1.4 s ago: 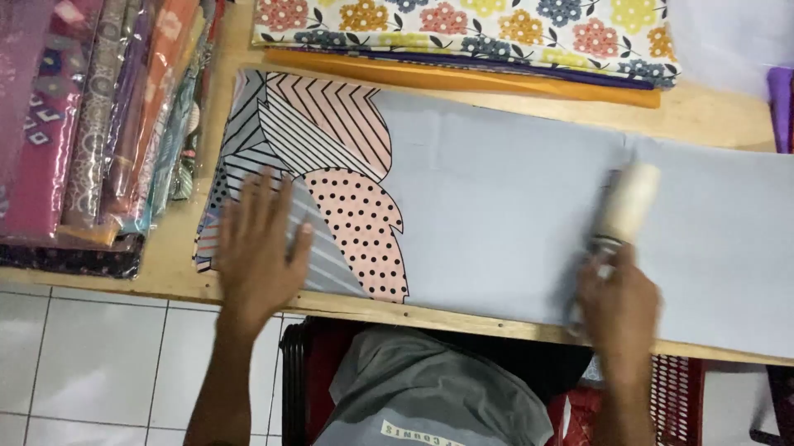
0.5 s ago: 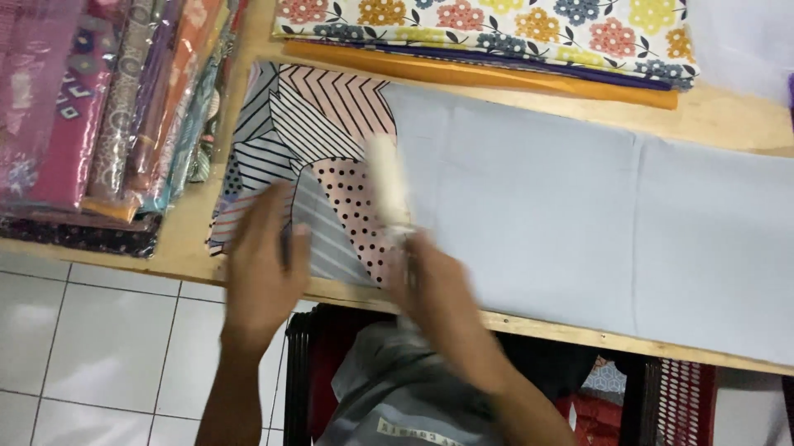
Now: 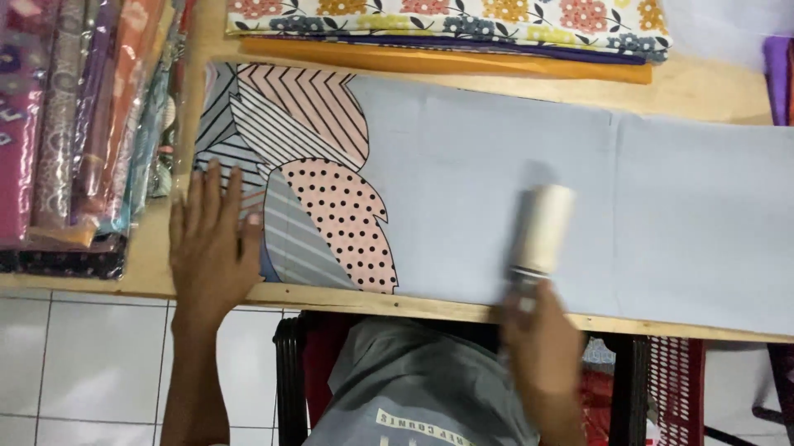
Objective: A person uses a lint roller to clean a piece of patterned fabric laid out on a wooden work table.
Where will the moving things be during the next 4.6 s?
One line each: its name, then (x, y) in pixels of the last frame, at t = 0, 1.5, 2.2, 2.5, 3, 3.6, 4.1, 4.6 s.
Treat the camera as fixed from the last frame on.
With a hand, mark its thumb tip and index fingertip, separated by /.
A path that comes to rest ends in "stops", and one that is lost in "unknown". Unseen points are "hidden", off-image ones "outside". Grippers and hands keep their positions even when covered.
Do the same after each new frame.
white lint roller: (543, 238) (435, 114) (372, 114) (353, 130) (409, 129) (591, 132) (637, 151) (727, 156)
left hand: (253, 216)/(234, 166) (255, 210)/(221, 165) (253, 213)/(228, 171) (314, 139)/(303, 99) (296, 123)/(275, 79) (412, 155)/(401, 104) (489, 167)/(489, 116) (487, 167)/(486, 104)
right hand: (503, 305)/(515, 300) (420, 181)/(425, 177) (381, 190)/(392, 158) (364, 209)/(367, 183) (409, 197)/(416, 181) (580, 195)/(587, 195) (627, 210)/(631, 209) (703, 206)/(713, 219)

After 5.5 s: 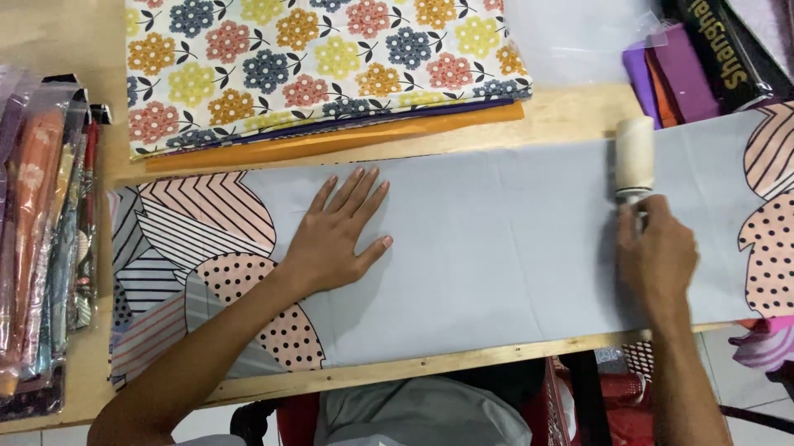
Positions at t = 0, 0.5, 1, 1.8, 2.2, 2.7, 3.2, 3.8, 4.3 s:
white lint roller: (635, 162) (490, 179) (523, 176) (668, 180) (473, 264) (670, 205) (484, 289) (629, 266) (535, 301)
left hand: (389, 239)/(387, 182) (387, 235)/(381, 183) (384, 236)/(380, 182) (391, 265)/(395, 200) (400, 280)/(408, 218) (400, 283)/(408, 223) (407, 289)/(415, 228) stops
right hand: (627, 206)/(637, 216) (509, 228)/(515, 217) (527, 233)/(540, 235) (655, 229)/(669, 239) (488, 316)/(505, 318) (656, 249)/(673, 258) (492, 356)/(505, 329) (620, 319)/(629, 318) (540, 357)/(552, 339)

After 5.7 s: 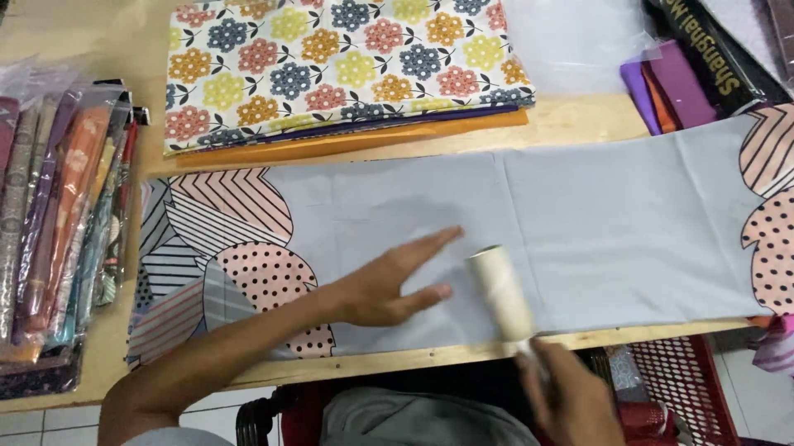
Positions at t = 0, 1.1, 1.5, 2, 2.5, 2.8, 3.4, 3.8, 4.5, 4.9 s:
white lint roller: (505, 301) (510, 302) (631, 270) (418, 287) (663, 216) (467, 240) (635, 187) (431, 248) (499, 206) (571, 179)
left hand: (447, 291)/(459, 231) (447, 313)/(448, 235) (427, 286)/(431, 229) (382, 234)/(377, 187) (375, 233)/(366, 183) (386, 216)/(377, 192) (384, 220)/(381, 175) (388, 225)/(383, 185) (389, 235)/(386, 184) (387, 234)/(386, 185)
right hand: (522, 366)/(528, 346) (514, 354)/(538, 360) (622, 315)/(636, 326) (446, 340)/(450, 318) (654, 256)/(666, 267) (485, 301)/(496, 297) (628, 225)/(637, 242) (456, 298)/(460, 283) (506, 260)/(516, 261) (571, 219)/(578, 225)

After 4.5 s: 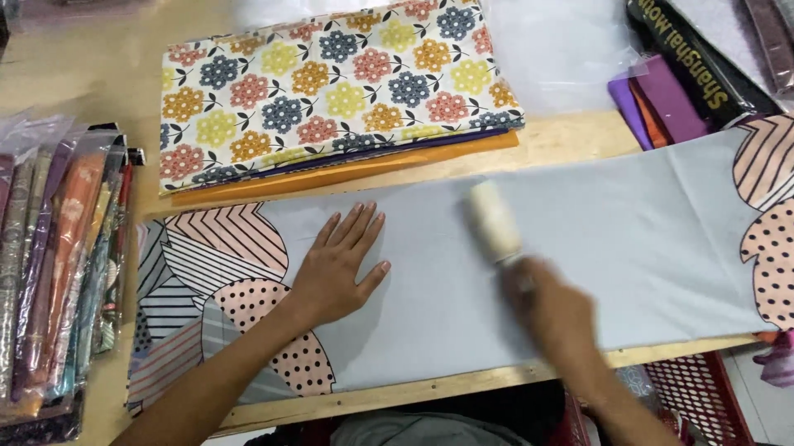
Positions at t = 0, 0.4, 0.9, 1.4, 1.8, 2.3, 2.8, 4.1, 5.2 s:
white lint roller: (496, 228) (566, 198) (475, 235) (621, 190) (489, 229) (601, 196) (427, 287) (617, 201) (550, 207)
left hand: (387, 265)/(382, 213) (385, 264)/(382, 214) (383, 258)/(377, 210) (377, 256)/(370, 209) (371, 246)/(361, 202) (366, 245)/(359, 202) (362, 243)/(361, 204) (354, 254)/(361, 205) (359, 252)/(365, 209)
right hand: (506, 283)/(516, 283) (569, 239)/(577, 244) (497, 298)/(503, 288) (622, 229)/(632, 231) (514, 297)/(519, 276) (604, 233)/(607, 242) (459, 338)/(454, 313) (616, 242)/(629, 245) (550, 258)/(566, 250)

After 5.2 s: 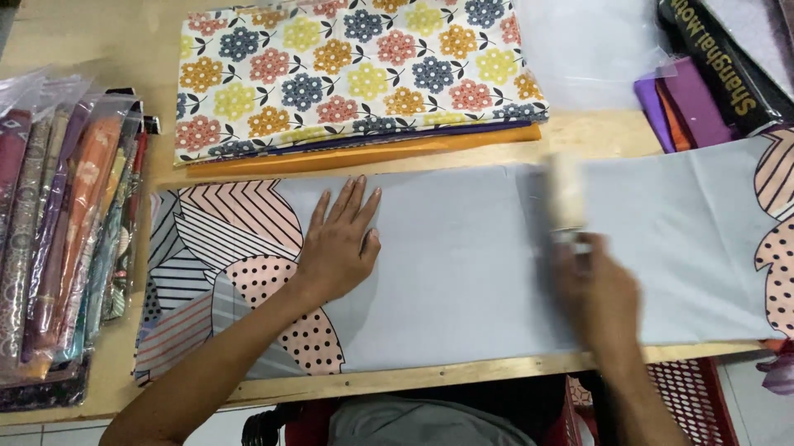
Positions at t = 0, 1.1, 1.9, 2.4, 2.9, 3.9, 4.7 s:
white lint roller: (567, 201) (440, 234) (459, 241) (689, 181) (482, 286) (604, 238) (625, 261)
left hand: (373, 234)/(381, 191) (375, 231)/(380, 188) (378, 231)/(380, 187) (376, 231)/(379, 188) (405, 267)/(414, 216) (395, 248)/(403, 208) (397, 253)/(404, 208)
right hand: (564, 252)/(579, 245) (462, 287)/(470, 277) (479, 289)/(486, 282) (689, 219)/(699, 223) (508, 344)/(507, 317) (606, 286)/(614, 294) (627, 307)/(632, 313)

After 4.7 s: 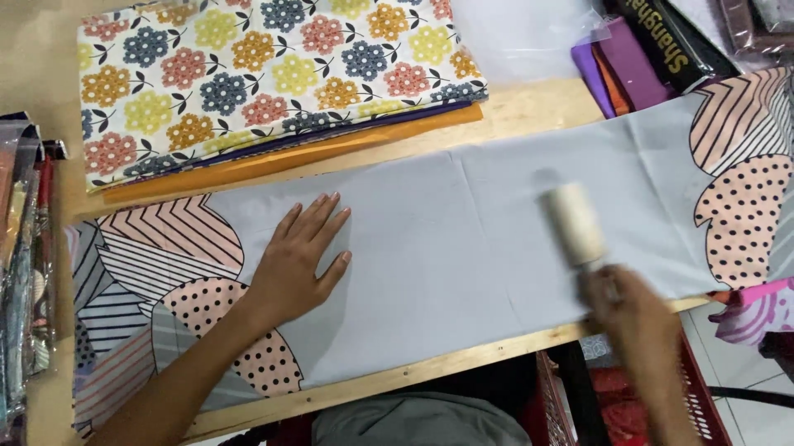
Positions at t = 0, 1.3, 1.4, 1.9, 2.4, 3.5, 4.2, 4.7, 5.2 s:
white lint roller: (578, 232) (601, 265) (613, 267) (380, 286) (145, 419) (114, 338) (434, 297) outside (421, 232)
left hand: (348, 255)/(349, 208) (381, 355)/(395, 291) (358, 342)/(369, 282) (176, 319)/(152, 265) (78, 416)/(80, 370) outside/(50, 425) outside/(101, 414) outside (178, 368)/(162, 319)
right hand: (583, 278)/(590, 282) (602, 320)/(612, 330) (603, 318)/(616, 327) (399, 353)/(400, 325) outside (157, 397)/(146, 383) (424, 357)/(449, 366) outside (413, 286)/(428, 284)

